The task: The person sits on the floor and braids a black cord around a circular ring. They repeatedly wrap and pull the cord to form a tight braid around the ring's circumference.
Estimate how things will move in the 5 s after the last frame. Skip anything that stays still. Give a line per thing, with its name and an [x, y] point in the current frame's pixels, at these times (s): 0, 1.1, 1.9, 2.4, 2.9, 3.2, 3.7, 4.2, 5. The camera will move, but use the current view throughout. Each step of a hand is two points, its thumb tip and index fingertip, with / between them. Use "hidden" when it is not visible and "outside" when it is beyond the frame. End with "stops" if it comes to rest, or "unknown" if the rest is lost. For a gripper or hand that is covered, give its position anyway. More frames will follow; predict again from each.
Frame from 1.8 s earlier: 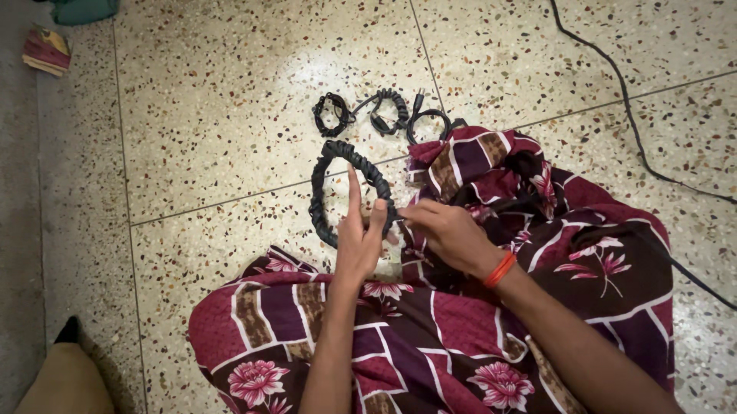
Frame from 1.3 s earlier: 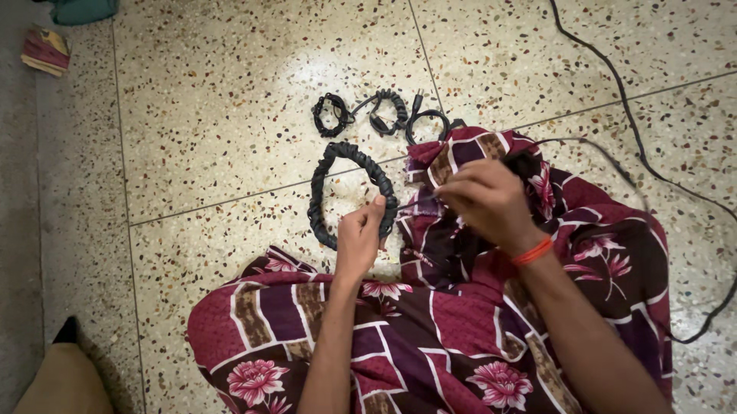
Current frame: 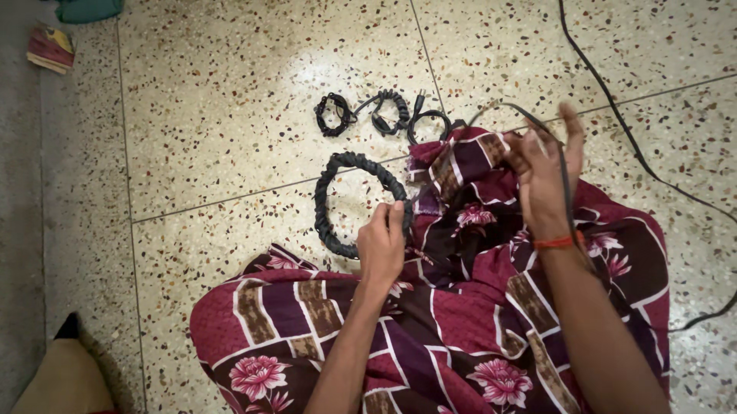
large black braided ring: [363, 206] [376, 208] [371, 219] [359, 242] [363, 257] [366, 242] [389, 200] [376, 211] [341, 212]
long black cord: [547, 132] [457, 158] [460, 206] [445, 228] [465, 241] [468, 240] [404, 181] [442, 186] [494, 135]
left hand: [398, 203]/[397, 217] [405, 213]/[410, 222] [398, 221]/[385, 207] [401, 227]/[393, 217] [404, 224]/[390, 232] [400, 228]/[396, 224] [412, 216]/[411, 192] [427, 242]/[387, 193] [389, 213]/[362, 191]
right hand: [531, 136]/[557, 110] [448, 169]/[443, 153] [421, 206]/[405, 194] [408, 235]/[393, 219] [396, 259]/[393, 240] [398, 239]/[399, 216] [420, 194]/[417, 173] [434, 203]/[408, 180] [524, 164]/[519, 143]

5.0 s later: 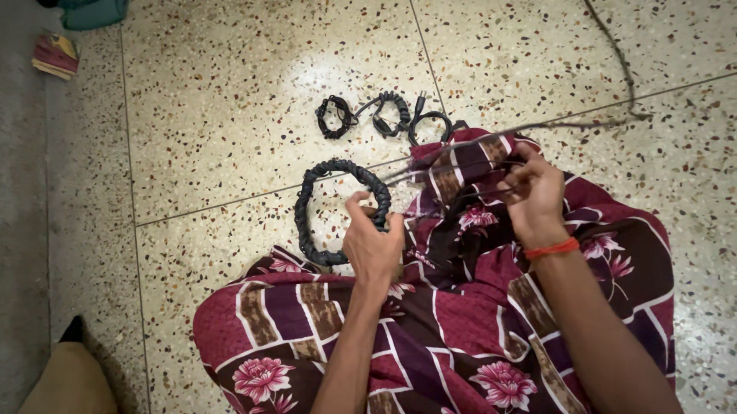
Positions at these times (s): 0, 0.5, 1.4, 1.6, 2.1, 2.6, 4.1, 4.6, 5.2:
large black braided ring: [342, 213] [326, 213] [312, 222] [313, 223] [346, 221] [345, 222] [336, 227] [344, 222] [340, 218]
long black cord: [495, 136] [494, 217] [501, 215] [506, 209] [499, 136] [427, 172] [426, 153] [422, 167] [434, 180]
left hand: [390, 214]/[362, 192] [375, 197]/[340, 176] [358, 197]/[316, 183] [359, 199]/[320, 183] [399, 217]/[366, 188] [396, 217]/[376, 195] [383, 205]/[360, 193] [392, 208]/[366, 193] [384, 211]/[374, 201]
right hand: [525, 165]/[520, 144] [487, 163]/[482, 178] [462, 176]/[461, 164] [474, 218]/[473, 193] [523, 124]/[505, 133] [413, 221]/[406, 210] [440, 193]/[426, 165] [419, 205]/[407, 189] [430, 187]/[435, 180]

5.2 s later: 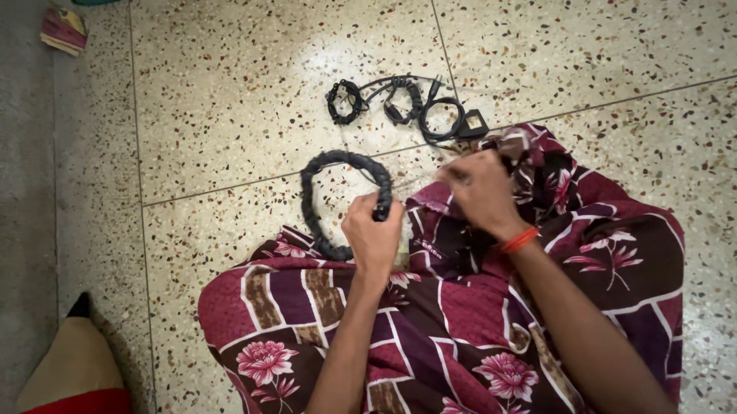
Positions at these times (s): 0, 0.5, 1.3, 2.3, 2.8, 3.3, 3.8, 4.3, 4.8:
large black braided ring: [347, 205] [323, 211] [329, 217] [331, 213] [331, 213] [331, 213] [342, 205] [338, 204] [326, 200]
long black cord: [443, 170] [612, 142] [547, 111] [465, 177] [477, 169] [495, 164] [458, 143] [433, 157] [452, 171]
left hand: [392, 199]/[382, 189] [375, 195]/[364, 196] [411, 217]/[398, 201] [408, 219]/[424, 195] [418, 210]/[420, 197] [421, 214]/[414, 199] [389, 205]/[370, 183] [382, 208]/[368, 195] [369, 181]/[378, 180]
right hand: [439, 177]/[445, 170] [696, 152]/[682, 145] [501, 154]/[511, 139] [468, 184]/[468, 176] [489, 169]/[488, 158] [508, 168]/[507, 160] [482, 156]/[475, 157] [417, 203]/[409, 193] [421, 199]/[413, 189]

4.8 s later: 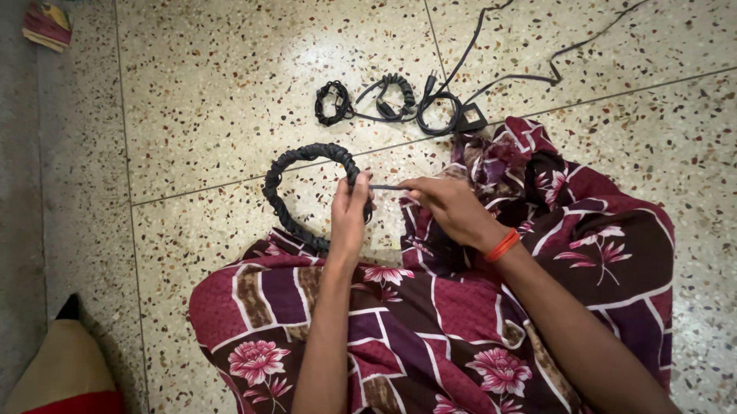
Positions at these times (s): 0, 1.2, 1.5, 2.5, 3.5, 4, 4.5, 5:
large black braided ring: [317, 198] [303, 203] [297, 203] [294, 203] [300, 203] [312, 204] [321, 202] [326, 200]
long black cord: [443, 167] [454, 166] [477, 166] [484, 167] [539, 133] [525, 136] [433, 176] [421, 180]
left hand: [360, 178]/[370, 177] [362, 181]/[343, 190] [351, 181]/[344, 194] [341, 176]/[343, 189] [348, 179]/[351, 196] [353, 185]/[366, 183] [363, 185]/[372, 185] [377, 183]/[375, 181]
right hand: [413, 195]/[405, 185] [460, 163]/[458, 162] [486, 179]/[485, 163] [499, 168]/[496, 149] [565, 136]/[557, 128] [542, 135]/[533, 130] [431, 185]/[422, 173] [419, 186]/[425, 175]

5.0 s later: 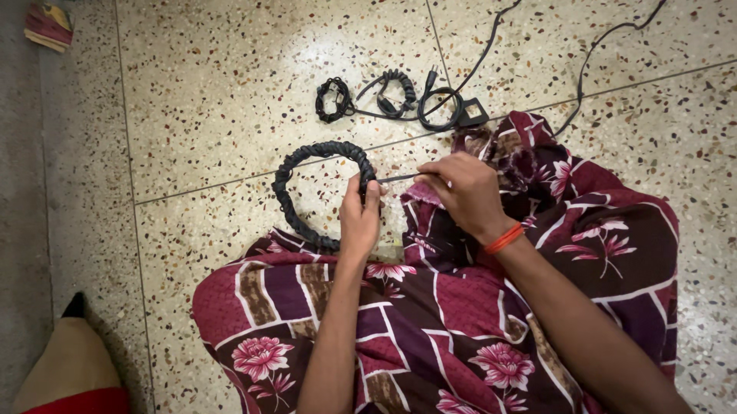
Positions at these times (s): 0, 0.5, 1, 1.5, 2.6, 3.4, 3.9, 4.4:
large black braided ring: [325, 195] [315, 197] [320, 196] [332, 197] [337, 200] [335, 199] [348, 202] [354, 205]
long black cord: [420, 175] [416, 180] [418, 185] [415, 186] [426, 179] [451, 176] [458, 150] [434, 165]
left hand: [376, 178]/[375, 176] [384, 180]/[362, 174] [387, 183]/[370, 174] [372, 177]/[381, 181] [373, 181]/[389, 182] [380, 183]/[377, 173] [381, 188]/[393, 181] [381, 188]/[383, 185]
right hand: [419, 181]/[424, 169] [415, 187]/[421, 180] [419, 187]/[421, 187] [418, 194]/[419, 186] [428, 195]/[428, 177] [456, 183]/[462, 175] [460, 155]/[465, 152] [417, 186]/[417, 179]

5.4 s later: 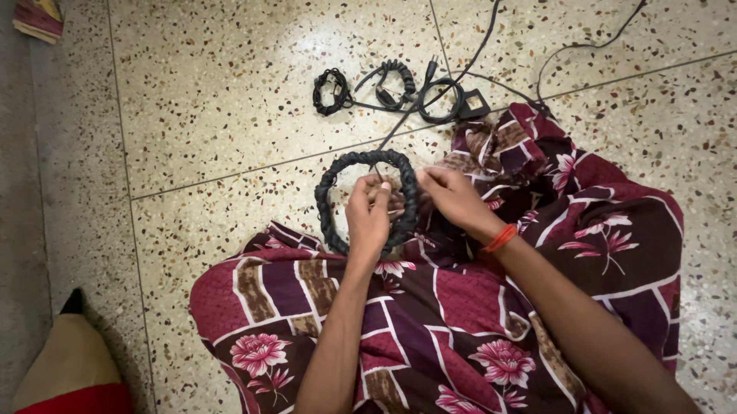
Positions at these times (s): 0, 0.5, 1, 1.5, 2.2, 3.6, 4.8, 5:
large black braided ring: [366, 204] [368, 204] [362, 215] [367, 209] [378, 215] [378, 214] [376, 197] [378, 189]
long black cord: [412, 109] [443, 137] [433, 163] [354, 125] [338, 127] [296, 135] [442, 156] [485, 156]
left hand: [386, 184]/[389, 182] [391, 182]/[386, 177] [401, 179]/[397, 171] [352, 174]/[341, 163] [343, 174]/[339, 183] [323, 187]/[309, 173] [338, 180]/[331, 168] [338, 173]/[325, 161]
right hand: [417, 176]/[416, 184] [409, 191]/[398, 186] [405, 207]/[390, 199] [410, 192]/[383, 185] [417, 210]/[394, 201] [417, 198]/[391, 198] [454, 164]/[445, 161] [484, 149]/[481, 144]

